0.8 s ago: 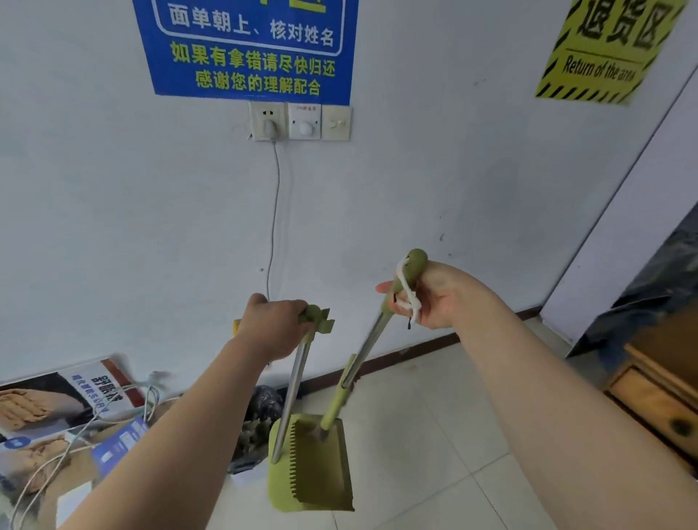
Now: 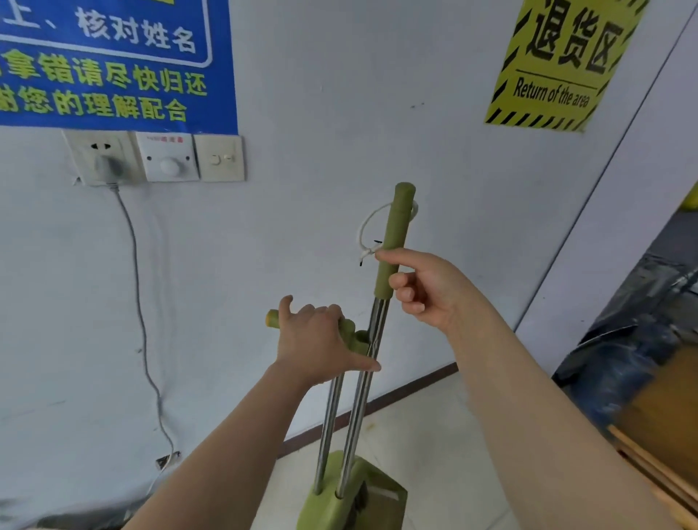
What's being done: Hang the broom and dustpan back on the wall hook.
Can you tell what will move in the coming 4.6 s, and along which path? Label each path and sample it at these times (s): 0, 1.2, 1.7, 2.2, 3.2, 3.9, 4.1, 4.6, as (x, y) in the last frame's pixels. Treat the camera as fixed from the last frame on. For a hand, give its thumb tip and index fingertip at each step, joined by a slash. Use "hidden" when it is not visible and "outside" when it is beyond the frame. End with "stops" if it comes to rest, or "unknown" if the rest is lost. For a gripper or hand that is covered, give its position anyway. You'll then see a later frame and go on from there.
green broom with metal shaft and white loop: (368, 366) (401, 236) (416, 217) (407, 210) (400, 213) (402, 217) (401, 224) (398, 247)
green long-handled dustpan: (327, 448) (375, 273) (398, 260) (393, 256) (384, 259) (387, 265) (387, 268) (391, 281)
left hand: (382, 362)/(337, 334) (407, 252)/(386, 241) (417, 239)/(397, 231) (405, 225)/(385, 224) (397, 231)/(379, 230) (404, 234)/(382, 233) (400, 236)/(382, 234) (389, 223)/(374, 215)
right hand: (376, 256)/(376, 261) (428, 152)/(423, 161) (434, 117)/(428, 120) (418, 104)/(418, 102) (417, 111)/(415, 107) (415, 123)/(418, 120) (416, 134)/(417, 132) (420, 167)/(418, 167)

